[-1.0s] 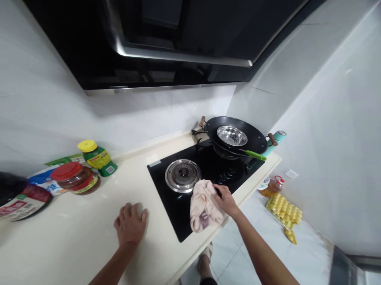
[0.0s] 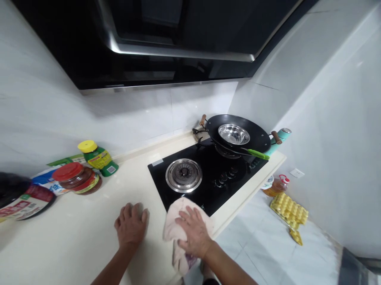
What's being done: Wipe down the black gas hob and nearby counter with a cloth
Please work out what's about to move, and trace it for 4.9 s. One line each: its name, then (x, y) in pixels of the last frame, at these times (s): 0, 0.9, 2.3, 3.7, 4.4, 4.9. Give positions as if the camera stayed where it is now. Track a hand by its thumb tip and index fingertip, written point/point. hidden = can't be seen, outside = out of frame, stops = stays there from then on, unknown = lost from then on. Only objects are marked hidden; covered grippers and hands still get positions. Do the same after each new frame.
pale pink cloth: (186, 232) (208, 164) (160, 163) (204, 171) (183, 205) (159, 182)
left hand: (143, 210)/(138, 205) (140, 215)/(136, 208) stops
right hand: (179, 242)/(176, 219) (202, 162)/(207, 155) (149, 162)/(152, 154) (198, 176)/(196, 168) (171, 214)/(170, 197) (151, 183)/(150, 172)

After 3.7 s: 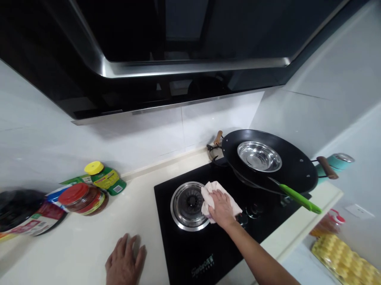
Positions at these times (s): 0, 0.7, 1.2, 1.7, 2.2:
pale pink cloth: (218, 201) (188, 246) (165, 208) (198, 178) (218, 198)
right hand: (210, 206)/(208, 194) (173, 258)/(174, 231) (155, 209)/(156, 195) (191, 177)/(191, 170) (210, 200)/(211, 190)

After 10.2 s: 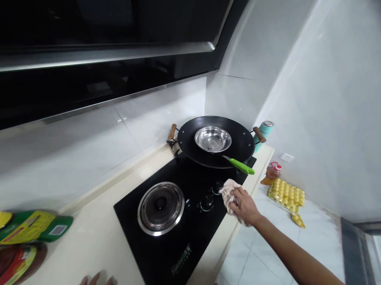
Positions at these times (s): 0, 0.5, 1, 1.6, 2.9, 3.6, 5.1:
pale pink cloth: (232, 196) (240, 174) (238, 187) outside (176, 266) outside outside
right hand: (230, 204)/(228, 195) (237, 171)/(239, 165) (234, 186)/(242, 181) outside/(179, 274) (162, 264)/(166, 239) (228, 209)/(232, 200) (225, 209)/(233, 200)

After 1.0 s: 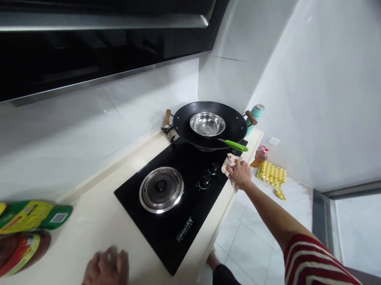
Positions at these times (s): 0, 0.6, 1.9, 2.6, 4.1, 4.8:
pale pink cloth: (231, 167) (183, 253) (179, 236) (169, 256) (164, 265) (163, 265)
right hand: (228, 166)/(235, 162) (181, 267)/(183, 241) (166, 236)/(168, 215) (223, 186)/(226, 178) (220, 187)/(227, 179) (219, 186)/(226, 179)

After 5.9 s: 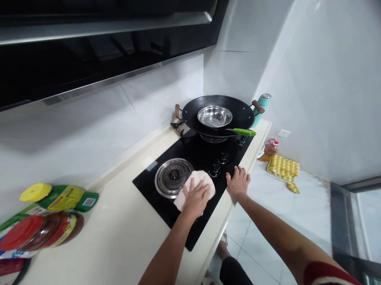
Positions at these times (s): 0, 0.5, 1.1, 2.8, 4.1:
pale pink cloth: (196, 190) (212, 215) (193, 238) hidden (156, 158)
left hand: (208, 192)/(211, 186) (229, 230)/(223, 213) (207, 250)/(205, 233) unknown

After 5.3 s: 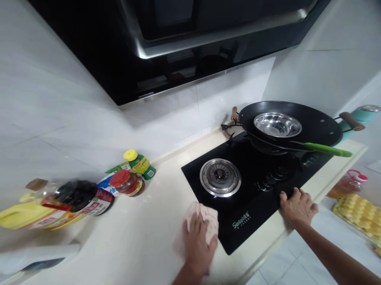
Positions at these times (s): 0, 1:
pale pink cloth: (199, 228) (167, 183)
left hand: (212, 234)/(208, 221) (172, 182)/(170, 176)

